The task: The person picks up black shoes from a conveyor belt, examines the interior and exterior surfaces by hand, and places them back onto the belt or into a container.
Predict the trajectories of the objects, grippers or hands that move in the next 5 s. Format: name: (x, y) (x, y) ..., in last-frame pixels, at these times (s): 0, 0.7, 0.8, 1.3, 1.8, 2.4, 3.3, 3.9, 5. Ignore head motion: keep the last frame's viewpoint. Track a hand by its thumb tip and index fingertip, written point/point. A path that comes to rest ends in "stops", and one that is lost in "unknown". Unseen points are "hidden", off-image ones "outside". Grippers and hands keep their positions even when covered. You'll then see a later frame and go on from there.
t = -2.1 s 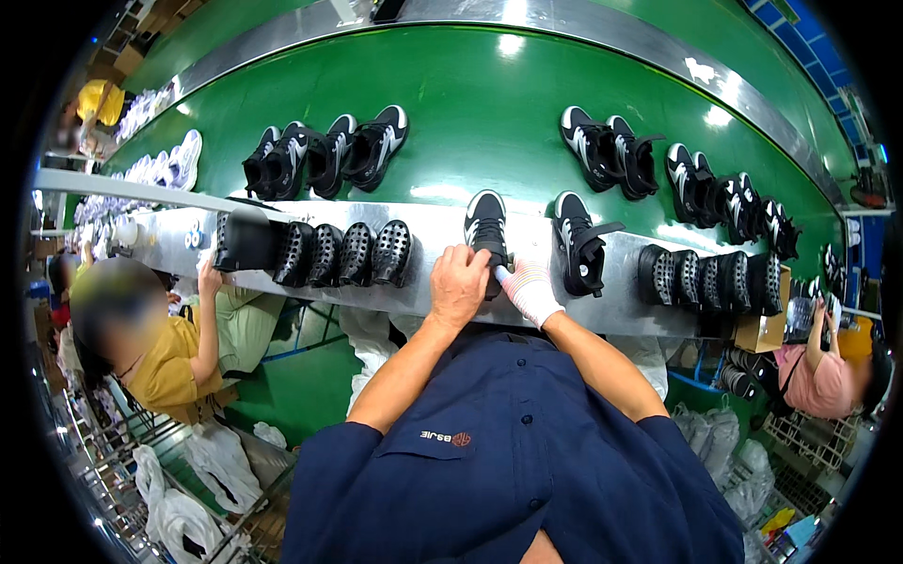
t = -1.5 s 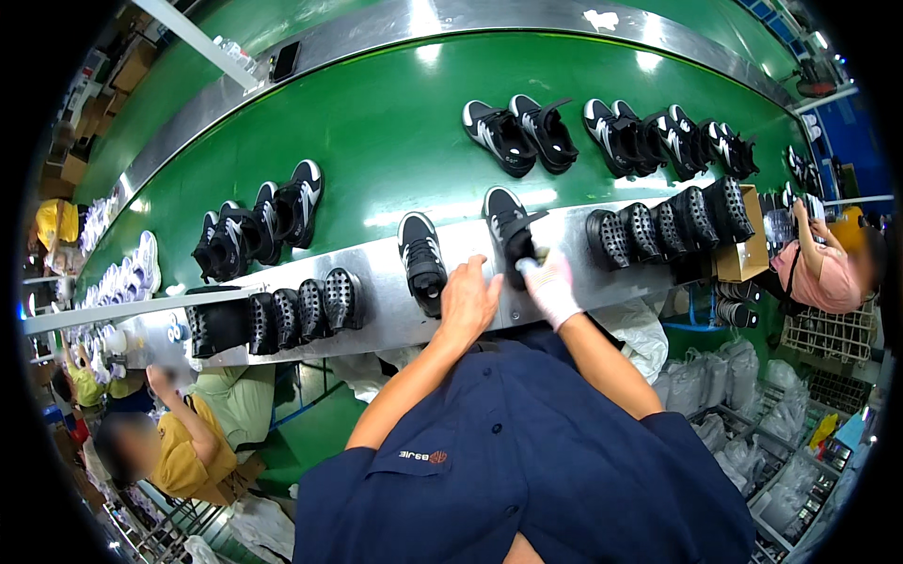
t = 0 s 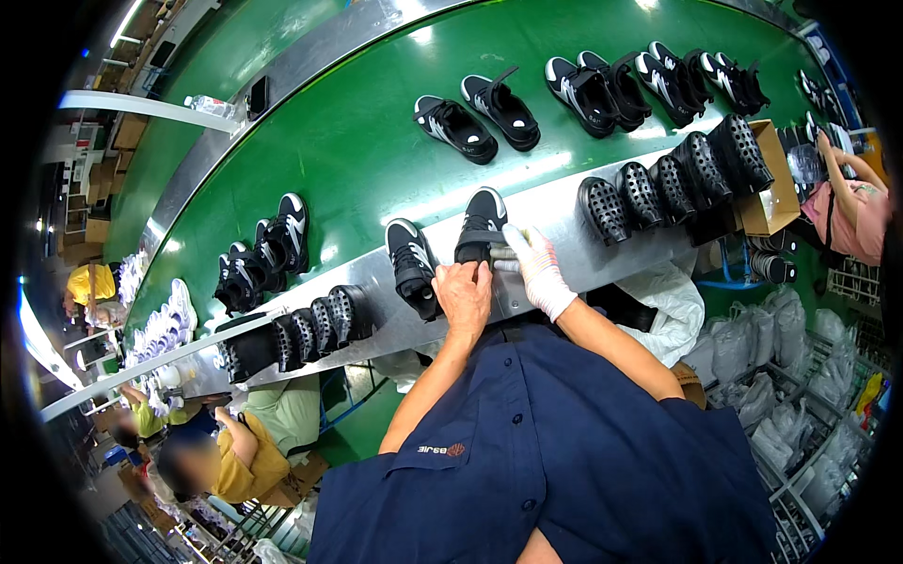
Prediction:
black and gray sneaker: (411, 266) (411, 266) (411, 266) (411, 266) (411, 266) (411, 266) (420, 262) (320, 225) (320, 225)
black and gray sneaker: (480, 231) (479, 236) (479, 236) (492, 239) (488, 239) (488, 238) (457, 241) (370, 189) (355, 210)
black and gray sneaker: (456, 128) (456, 128) (456, 128) (456, 128) (456, 128) (456, 128) (456, 128) (456, 128) (459, 230)
black and gray sneaker: (499, 111) (499, 111) (499, 111) (499, 111) (499, 111) (499, 111) (499, 111) (499, 111) (506, 215)
left hand: (485, 264)/(476, 267) (470, 261)/(472, 279) (470, 260)/(472, 277) (493, 276)/(474, 271) (478, 273)/(466, 270) (496, 303)/(496, 281) (471, 317)/(464, 288) (408, 209)/(394, 190) (497, 293)/(500, 258)
right hand: (504, 231)/(501, 235) (489, 255)/(492, 262) (487, 256)/(493, 264) (516, 268)/(524, 255) (504, 270)/(505, 265) (511, 270)/(519, 262) (473, 272)/(487, 270) (585, 275)/(579, 271) (645, 222)/(673, 206)

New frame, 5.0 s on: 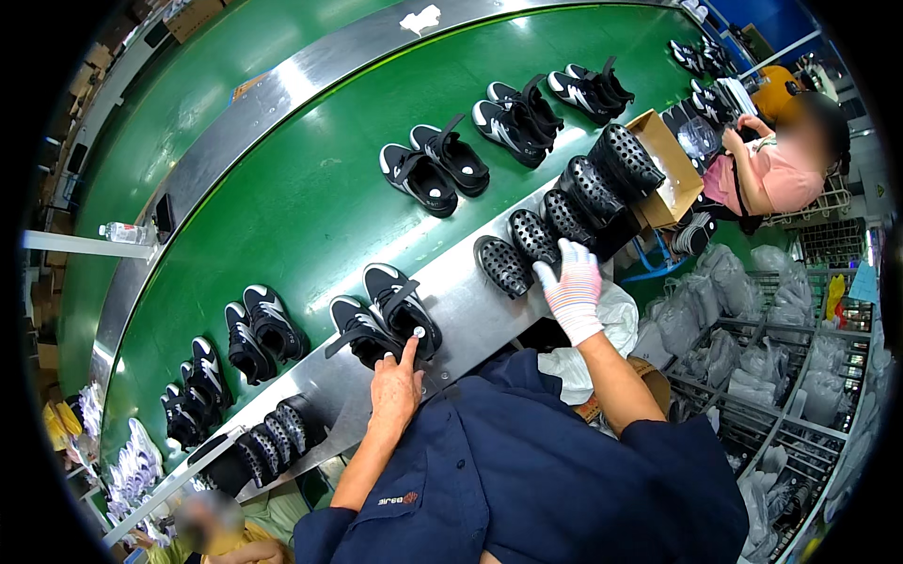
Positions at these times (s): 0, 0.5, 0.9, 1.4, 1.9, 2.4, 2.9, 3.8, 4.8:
black and gray sneaker: (364, 333) (363, 331) (363, 331) (363, 331) (363, 331) (363, 331) (363, 331) (371, 330) (377, 319)
black and gray sneaker: (402, 309) (400, 306) (400, 306) (397, 298) (410, 284) (412, 278) (410, 281) (423, 286) (423, 286)
black perforated shoe insert: (533, 235) (533, 235) (507, 285) (452, 343) hidden hidden hidden hidden hidden
black perforated shoe insert: hidden hidden hidden hidden hidden hidden (282, 437) (283, 435) (415, 369)
left hand: (420, 375)/(412, 343) (449, 356)/(445, 344) (475, 314)/(453, 272) (422, 315)/(397, 285) (421, 290)/(416, 276) (422, 313)/(405, 274) (420, 307)/(389, 283) (303, 447)/(289, 453) (385, 337)/(377, 335)
right hand: (542, 264)/(567, 239) (548, 266)/(559, 247) (536, 320)/(544, 296) (465, 362)/(485, 353) (442, 310)/(446, 305) (437, 313)/(435, 299) (436, 295)/(442, 285) (400, 361)/(405, 353) (420, 381)/(441, 361)

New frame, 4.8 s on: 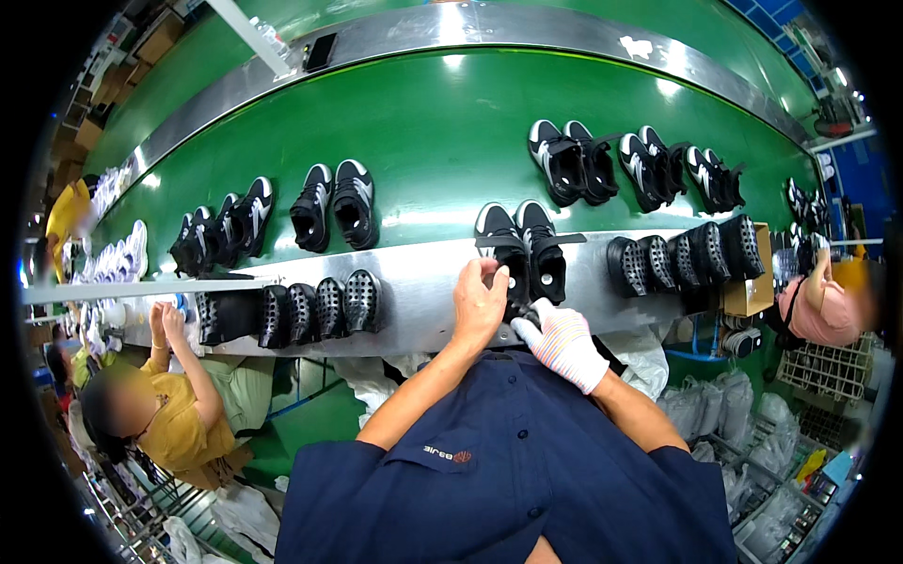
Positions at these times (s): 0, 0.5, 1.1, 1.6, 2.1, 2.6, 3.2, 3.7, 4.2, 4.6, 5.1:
black and gray sneaker: (501, 250) (487, 240) (493, 246) (488, 263) (488, 266) (487, 253) (446, 233) (380, 198) stops
black and gray sneaker: (542, 251) (542, 251) (542, 251) (542, 251) (542, 251) (533, 251) (483, 230) (412, 181) stops
black and gray sneaker: (556, 162) (556, 162) (556, 162) (556, 162) (556, 162) (556, 162) (556, 162) (537, 158) (508, 221) (516, 259) (516, 259)
black and gray sneaker: (591, 162) (591, 162) (591, 162) (591, 162) (591, 162) (591, 162) (591, 162) (575, 163) (552, 225) (565, 242) (565, 242)
left hand: (499, 269)/(490, 264) (491, 261)/(496, 253) (489, 273)/(477, 232) (505, 247)/(497, 243) (486, 246)/(474, 258) (521, 309)/(529, 280) (482, 273)/(480, 260) (569, 224)/(576, 185) (548, 269)/(533, 256) (576, 296)/(572, 269) (641, 270)/(640, 276)
right hand: (516, 324)/(540, 317) (504, 279)/(508, 275) (506, 274)/(519, 260) (500, 271)/(514, 269) (495, 283)/(511, 279) (539, 266)/(550, 259) (554, 272)/(557, 272) (613, 287)/(614, 278) (656, 292)/(681, 282) (671, 294)/(688, 285) (663, 303)/(666, 295)

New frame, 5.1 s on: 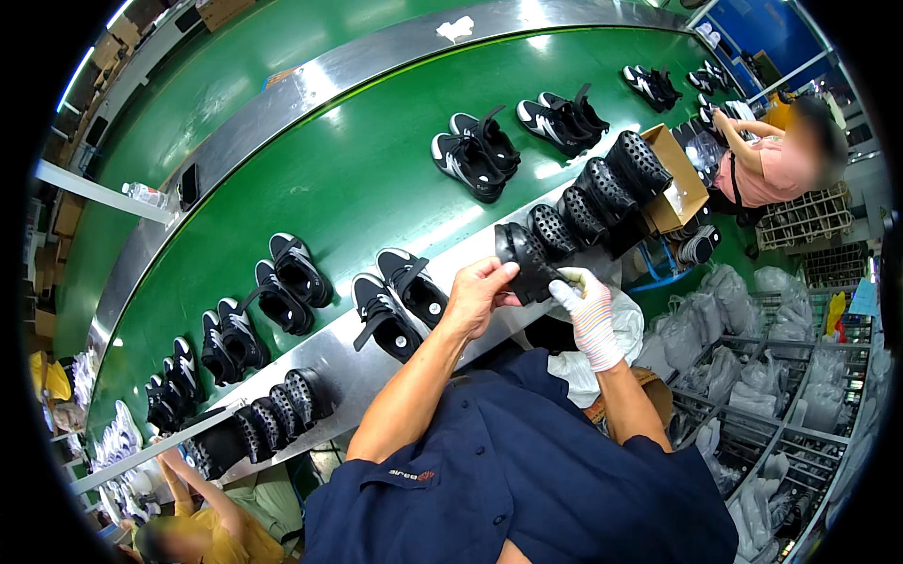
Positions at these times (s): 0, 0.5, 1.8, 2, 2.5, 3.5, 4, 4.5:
black and gray sneaker: (384, 316) (384, 316) (384, 316) (384, 316) (384, 316) (392, 306) (397, 293) (397, 293)
black and gray sneaker: (413, 285) (413, 285) (419, 265) (413, 265) (419, 257) (443, 278) stops
black perforated shoe insert: (525, 264) (481, 282) hidden hidden hidden hidden hidden hidden
black perforated shoe insert: hidden hidden hidden hidden (287, 409) (289, 408) (342, 366) (425, 354)
left hand: (511, 264)/(515, 270) (471, 290)/(479, 293) (422, 272)/(416, 274) (417, 263)/(408, 248) (417, 277)/(398, 259) (308, 420)/(292, 424) (360, 394)/(331, 387) (399, 318)/(399, 316)
right hand: (555, 283)/(559, 270) (513, 300)/(529, 274) (429, 289)/(432, 289) (423, 294)/(426, 282) (433, 278)/(444, 272) (412, 350)/(422, 343) (356, 376)/(356, 379) (427, 374)/(450, 352)

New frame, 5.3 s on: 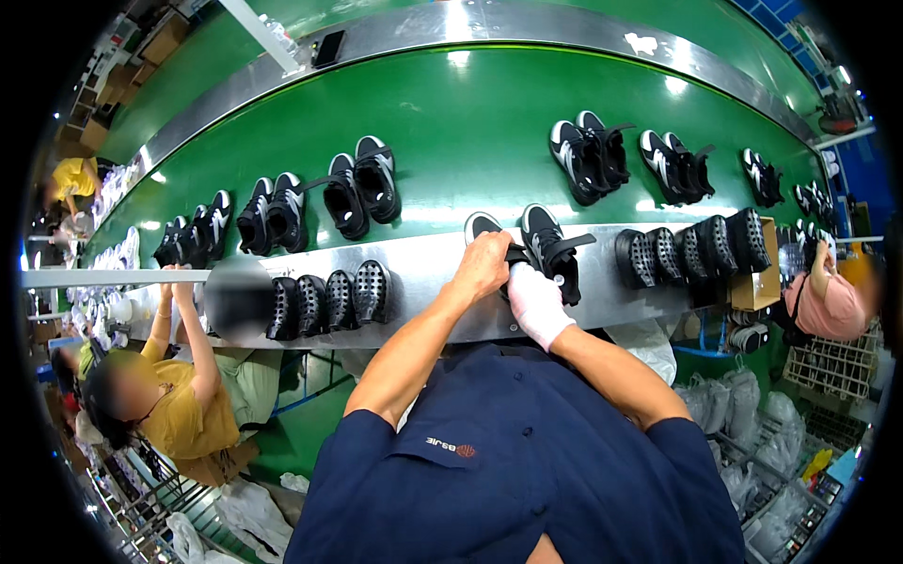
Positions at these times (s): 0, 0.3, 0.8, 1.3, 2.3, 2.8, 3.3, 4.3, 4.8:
black and gray sneaker: (492, 244) (504, 251) (500, 247) (492, 242) (479, 257) (480, 263) (486, 266) (486, 299) (481, 303)
left hand: (499, 259)/(508, 245) (499, 264)/(481, 219) (491, 275)/(491, 233) (479, 266)/(476, 229) (497, 290)/(500, 282) (476, 296)/(476, 288) (467, 304)/(461, 275) (453, 295)/(489, 257) (453, 299)/(481, 251)
right hand: (516, 281)/(518, 276) (527, 271)/(538, 246) (514, 260)/(518, 239) (497, 267)/(478, 256) (515, 257)/(519, 262) (519, 261)/(517, 259) (522, 282)/(512, 271) (503, 307)/(505, 301) (491, 298)/(507, 295)

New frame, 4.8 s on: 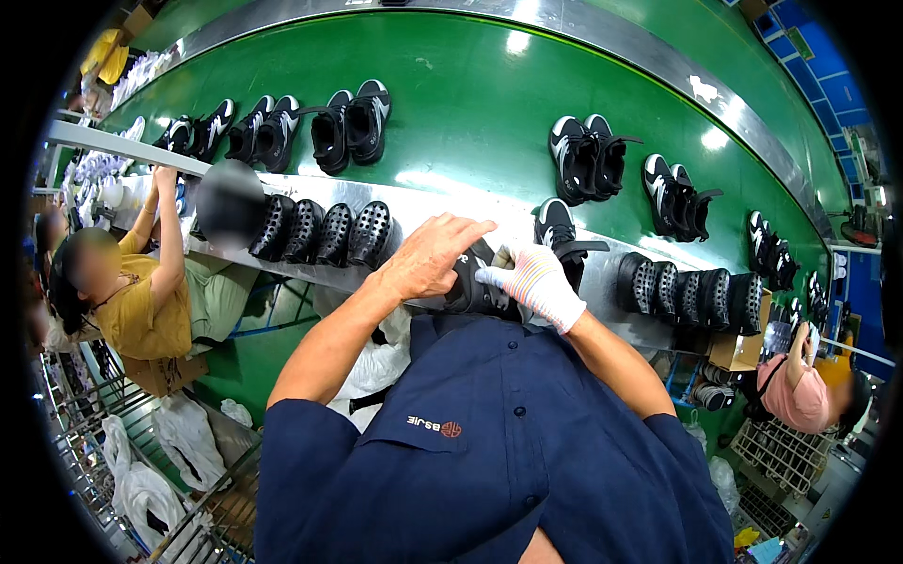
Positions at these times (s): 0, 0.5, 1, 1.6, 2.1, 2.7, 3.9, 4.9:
black and gray sneaker: (473, 276) (467, 226) stops
black and gray sneaker: (560, 243) (560, 243) (560, 243) (552, 252) (544, 258) stops
left hand: (447, 263)/(490, 223) (457, 253)/(444, 260) (453, 246)/(452, 238) (538, 274)/(528, 268) (532, 286)/(522, 281) (532, 274)/(525, 288) (528, 277)/(523, 285) (520, 278)/(521, 266)
right hand: (485, 273)/(501, 276) (474, 264)/(492, 265) (472, 253)/(483, 257) (530, 279)/(540, 287) (516, 288)/(522, 280) (563, 244)/(558, 261) (546, 284)/(548, 285) (561, 298)/(562, 279)

